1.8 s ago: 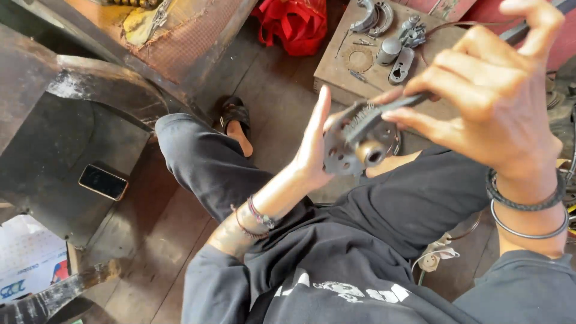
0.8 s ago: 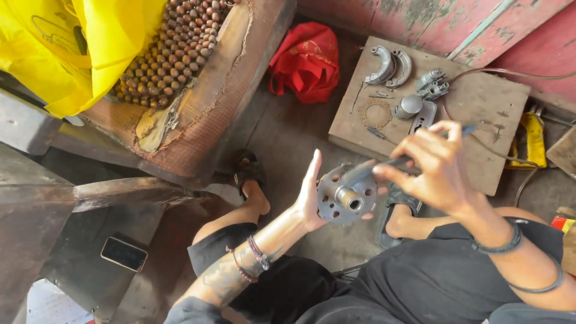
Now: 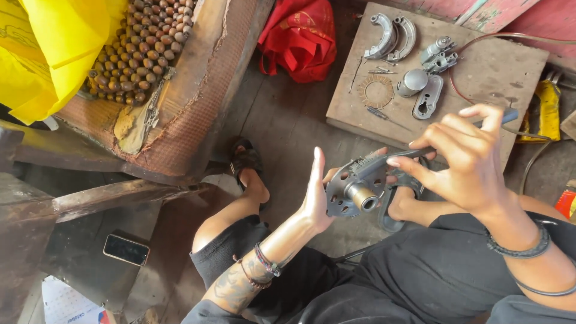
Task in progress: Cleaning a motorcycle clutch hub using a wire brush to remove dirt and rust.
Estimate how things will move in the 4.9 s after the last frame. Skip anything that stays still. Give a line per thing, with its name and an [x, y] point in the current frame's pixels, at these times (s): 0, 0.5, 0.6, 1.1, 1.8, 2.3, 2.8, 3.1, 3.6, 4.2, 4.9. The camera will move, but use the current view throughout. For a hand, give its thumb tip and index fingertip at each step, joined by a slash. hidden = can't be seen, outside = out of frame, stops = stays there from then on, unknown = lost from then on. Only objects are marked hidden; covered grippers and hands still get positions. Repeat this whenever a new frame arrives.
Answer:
metal clutch hub: [356, 189] [346, 194] [344, 193] [350, 201] [348, 205] [346, 200] [339, 202] stops
gray wire brush: [423, 151] [407, 172] [404, 177] [406, 174] [408, 176] [386, 181] [391, 175] [391, 173] [382, 178] [385, 178] [381, 182]
left hand: [313, 152]/[358, 166] [305, 154]/[371, 152] [301, 152]/[369, 149] [316, 165]/[377, 165] [336, 179]/[371, 181] [329, 171]/[363, 178] [320, 172]/[358, 176] [320, 173]/[358, 178] [324, 174]/[361, 181] [321, 173]/[356, 179] [323, 171]/[356, 180]
right hand: [393, 159]/[416, 154] [379, 180]/[400, 171] [379, 182]/[401, 177] [374, 188]/[396, 176] [379, 190]/[401, 179] [362, 199]/[375, 180] [361, 189]/[381, 174] [363, 189]/[383, 170] [357, 197]/[372, 180] [363, 192]/[379, 178] [357, 200]/[370, 186]

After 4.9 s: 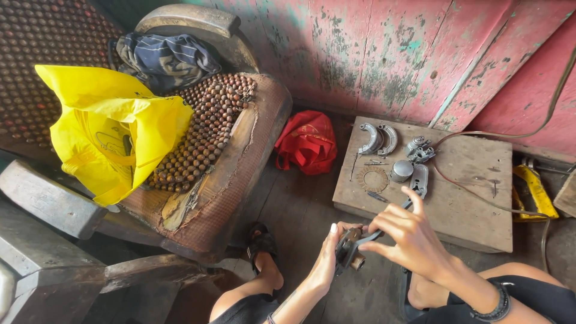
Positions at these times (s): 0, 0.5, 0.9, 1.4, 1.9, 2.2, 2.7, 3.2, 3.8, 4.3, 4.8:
gray wire brush: [381, 230] [390, 219] [393, 216] [380, 232] [388, 219] [380, 228] [394, 212] [381, 230] [392, 216] [376, 236] [391, 215]
right hand: [363, 248]/[372, 234] [371, 233]/[384, 218] [374, 231]/[386, 216] [363, 249]/[372, 234] [370, 235]/[381, 219] [363, 246]/[372, 231] [377, 226]/[390, 212] [362, 247]/[372, 232] [372, 230]/[385, 217] [361, 255]/[372, 241] [373, 231]/[386, 218]

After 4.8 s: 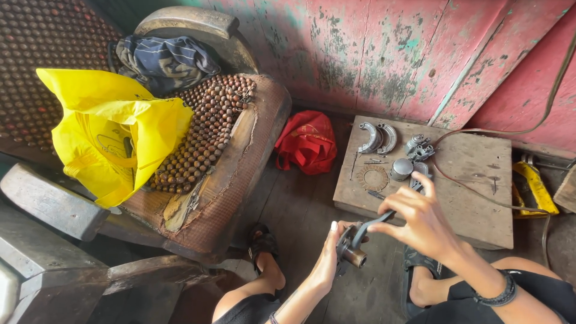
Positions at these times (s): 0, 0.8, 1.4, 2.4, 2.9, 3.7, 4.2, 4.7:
gray wire brush: [389, 214] [386, 217] [383, 219] [379, 226] [384, 217] [383, 225] [382, 225] [388, 214]
right hand: [372, 230]/[385, 216] [368, 233]/[380, 217] [367, 236]/[379, 220] [361, 242]/[371, 230] [366, 232]/[378, 220] [365, 240]/[376, 229] [364, 241]/[375, 228] [370, 230]/[382, 216]

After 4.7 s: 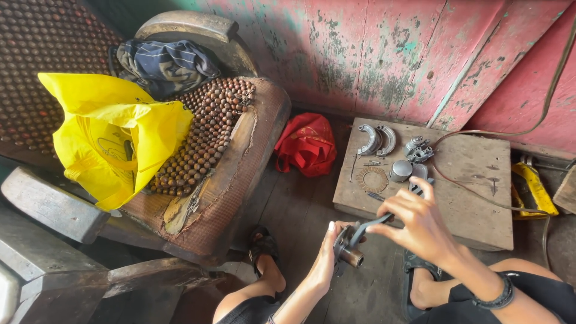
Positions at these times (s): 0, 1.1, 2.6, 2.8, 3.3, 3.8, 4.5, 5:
gray wire brush: [388, 216] [389, 217] [390, 214] [378, 232] [390, 216] [385, 225] [392, 217] [382, 229]
left hand: [330, 224]/[357, 227] [330, 225]/[357, 232] stops
right hand: [369, 232]/[382, 218] [371, 232]/[383, 219] [373, 227]/[386, 216] [363, 247]/[372, 235] [374, 232]/[386, 219] [368, 242]/[378, 229] [375, 233]/[387, 220] [364, 244]/[376, 233]

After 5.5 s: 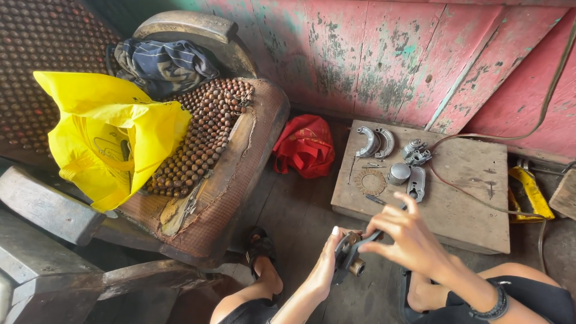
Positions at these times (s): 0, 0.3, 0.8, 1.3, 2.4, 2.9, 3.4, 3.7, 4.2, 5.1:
metal clutch hub: [347, 257] [349, 256] [348, 257] [349, 256] [347, 254] [344, 251] [339, 244] [337, 244] [336, 246] [335, 255]
gray wire brush: [375, 234] [375, 236] [388, 220] [375, 238] [373, 237] [374, 224] [379, 209] [377, 207] [363, 227] [365, 230]
left hand: [333, 229]/[359, 239] [334, 229]/[360, 238] [333, 229]/[359, 239] [334, 228]/[361, 235] [333, 226]/[359, 236] [327, 224]/[355, 232] [321, 217]/[348, 228] [319, 218]/[348, 227] [318, 218]/[347, 227] [319, 223]/[349, 235]
right hand: [361, 250]/[371, 237] [362, 254]/[372, 240] [371, 237]/[382, 220] [360, 255]/[370, 242] [359, 256]/[368, 241] [359, 241]/[368, 227] [361, 224]/[374, 212] [359, 222]/[371, 211] [345, 249]/[355, 231] [347, 248]/[358, 234]

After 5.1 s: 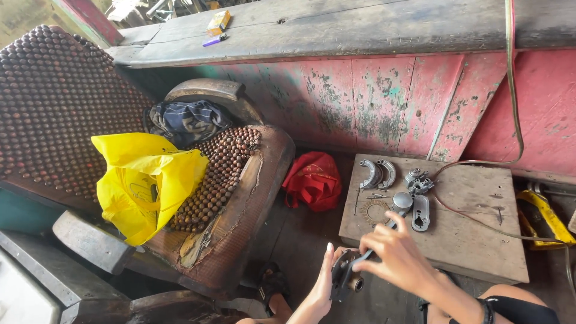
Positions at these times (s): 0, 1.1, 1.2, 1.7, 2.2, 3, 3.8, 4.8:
metal clutch hub: [346, 276] [349, 269] [348, 270] [348, 267] [351, 268] [359, 274] [366, 266] [364, 269]
gray wire brush: [371, 250] [378, 238] [384, 228] [374, 243] [380, 237] [385, 239] [388, 234] [391, 230]
left hand: [328, 245]/[358, 256] [329, 242]/[360, 248] [327, 244]/[359, 252] [327, 240]/[359, 247] [332, 242]/[364, 248] [340, 247]/[371, 254] [346, 240]/[377, 251] [344, 243]/[376, 254]
right hand: [355, 268]/[365, 254] [363, 259]/[373, 244] [370, 247]/[381, 232] [368, 250]/[378, 232] [365, 260]/[372, 237] [375, 262]/[381, 238] [376, 258]/[382, 234] [378, 253]/[385, 230]

